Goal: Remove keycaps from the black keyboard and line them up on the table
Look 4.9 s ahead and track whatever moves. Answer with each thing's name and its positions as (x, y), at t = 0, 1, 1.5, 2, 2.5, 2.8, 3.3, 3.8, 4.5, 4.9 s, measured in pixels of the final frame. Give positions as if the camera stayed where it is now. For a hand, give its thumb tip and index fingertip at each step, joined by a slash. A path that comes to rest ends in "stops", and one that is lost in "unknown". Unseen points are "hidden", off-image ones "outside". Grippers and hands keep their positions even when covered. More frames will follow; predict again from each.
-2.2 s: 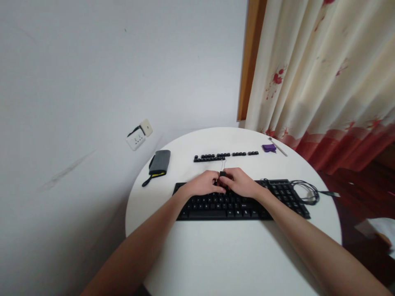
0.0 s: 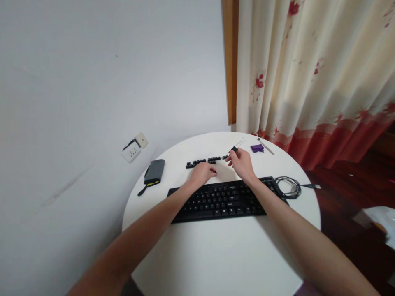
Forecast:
wire keycap puller with black handle: (234, 150) (234, 149) (235, 148) (229, 156) (226, 168) (224, 169) (223, 168) (223, 167) (216, 173) (212, 181)
small black keycap: (214, 169) (215, 161) stops
left hand: (215, 174)/(216, 173) (218, 163)/(218, 160) (218, 163)/(218, 159) (211, 176)/(213, 179) (213, 180)/(215, 185) (213, 180)/(215, 185) (213, 181)/(214, 186) (213, 180)/(215, 186) (212, 191)/(212, 189) (213, 192)/(211, 191)
right hand: (230, 151)/(230, 156) (231, 150)/(230, 155) (231, 149)/(230, 155) (227, 160)/(227, 163) (224, 170)/(222, 173) (222, 170)/(219, 171) (223, 170)/(219, 170) (223, 169)/(218, 168) (215, 177)/(216, 179) (214, 185)/(214, 189)

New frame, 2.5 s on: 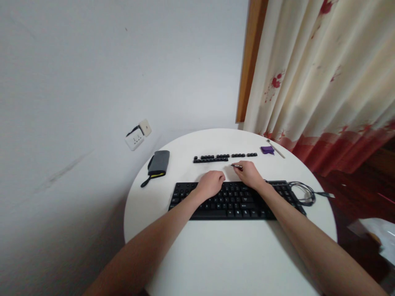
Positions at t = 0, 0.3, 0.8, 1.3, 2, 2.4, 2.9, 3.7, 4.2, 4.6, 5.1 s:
wire keycap puller with black handle: (237, 166) (234, 167) (233, 166) (233, 165) (230, 171) (226, 179) (230, 170) (237, 162) (265, 148) (259, 150) (258, 149)
small black keycap: hidden hidden hidden hidden hidden hidden hidden (232, 175) (227, 165) (231, 158) (229, 158)
left hand: (223, 177)/(224, 183) (223, 177)/(224, 183) (223, 178)/(224, 184) (223, 177)/(224, 184) (224, 189)/(224, 187) (226, 191)/(223, 189) (230, 188)/(225, 189) (232, 178)/(236, 176) (230, 170)/(230, 169) (233, 161)/(233, 160) (232, 160)/(231, 153)
right hand: (235, 168)/(232, 171) (233, 168)/(229, 168) (234, 169)/(228, 168) (234, 168)/(228, 166) (230, 175)/(230, 177) (229, 183)/(228, 187) (228, 174)/(231, 180) (234, 165)/(236, 170) (261, 149)/(258, 154) (256, 151)/(253, 156) (255, 151)/(253, 156)

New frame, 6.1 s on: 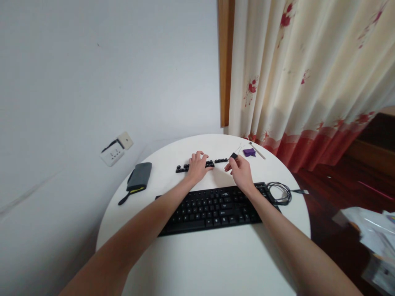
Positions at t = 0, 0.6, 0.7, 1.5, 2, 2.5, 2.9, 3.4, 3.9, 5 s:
wire keycap puller with black handle: (234, 156) (233, 157) (233, 157) (225, 167) (215, 180) (212, 188) (212, 185) (214, 183) (213, 181) (220, 171)
left hand: (211, 168)/(208, 158) (213, 166)/(210, 156) (213, 167)/(210, 157) (208, 187)/(208, 193) (209, 189)/(212, 195) (212, 201)/(211, 199) (216, 199)/(214, 197) (216, 199)/(215, 199) (217, 198)/(216, 198) (214, 189)/(215, 183)
right hand: (230, 158)/(228, 163) (229, 159)/(228, 163) (230, 159)/(228, 164) (221, 172)/(224, 174) (214, 185)/(215, 189) (212, 193)/(215, 197) (211, 189)/(213, 194) (209, 186)/(214, 193) (207, 183)/(213, 191) (213, 171)/(212, 177)

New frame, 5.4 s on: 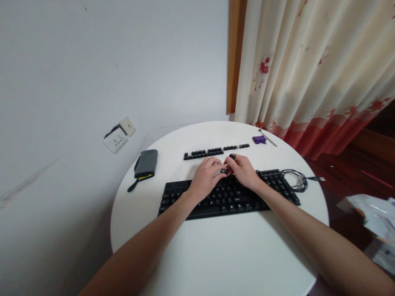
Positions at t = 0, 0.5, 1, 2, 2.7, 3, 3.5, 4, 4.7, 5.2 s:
wire keycap puller with black handle: (232, 157) (231, 158) (244, 147) (252, 144) (252, 144) (252, 143) (251, 144) (251, 144) (252, 143) (241, 153)
small black keycap: (223, 171) (225, 173) (217, 169) hidden (224, 152) stops
right hand: (225, 158)/(226, 165) (225, 158)/(226, 167) (239, 147)/(237, 156) (246, 142)/(242, 150) (246, 142)/(242, 150) (246, 142)/(242, 150) (244, 142)/(241, 151) (244, 143)/(241, 151) (245, 143)/(242, 150) (235, 155)/(238, 161)

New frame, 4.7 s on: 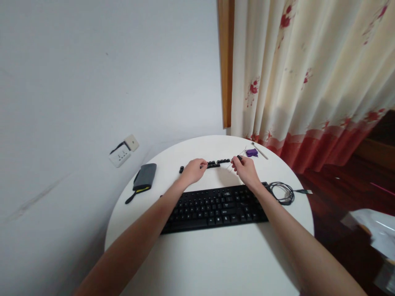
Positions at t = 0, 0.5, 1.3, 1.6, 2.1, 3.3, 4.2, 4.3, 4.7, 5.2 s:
wire keycap puller with black handle: (239, 158) (229, 167) (219, 187) (219, 181) (219, 175) (235, 160) (247, 152) stops
small black keycap: hidden hidden hidden hidden (216, 190) (210, 183) (224, 166) stops
left hand: (206, 166)/(208, 166) (213, 190)/(217, 193) (213, 192)/(216, 195) (217, 196)/(215, 195) (220, 195)/(218, 194) (212, 185)/(213, 183) (227, 168)/(224, 162) (226, 167)/(223, 161) (223, 166)/(220, 157) (222, 167)/(226, 162)
right hand: (233, 157)/(231, 164) (222, 169)/(226, 175) (215, 192)/(221, 198) (214, 184)/(219, 192) (214, 178)/(219, 186) (230, 161)/(229, 168) (244, 150)/(239, 159) stops

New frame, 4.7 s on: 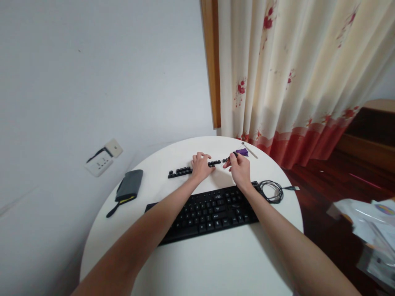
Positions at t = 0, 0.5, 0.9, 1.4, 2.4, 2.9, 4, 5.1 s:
wide black keycap: hidden hidden hidden hidden hidden (217, 197) (221, 172) (218, 164)
left hand: (214, 168)/(211, 159) (213, 169)/(217, 164) (214, 170)/(217, 166) (213, 170)/(216, 166) (208, 189)/(211, 189) (224, 200)/(224, 197) (222, 174)/(223, 173) (221, 166)/(220, 165)
right hand: (232, 153)/(228, 161) (231, 153)/(227, 162) (231, 154)/(227, 162) (231, 153)/(228, 162) (225, 158)/(227, 167) (231, 156)/(231, 165) (237, 152)/(234, 160) (238, 151)/(234, 158)

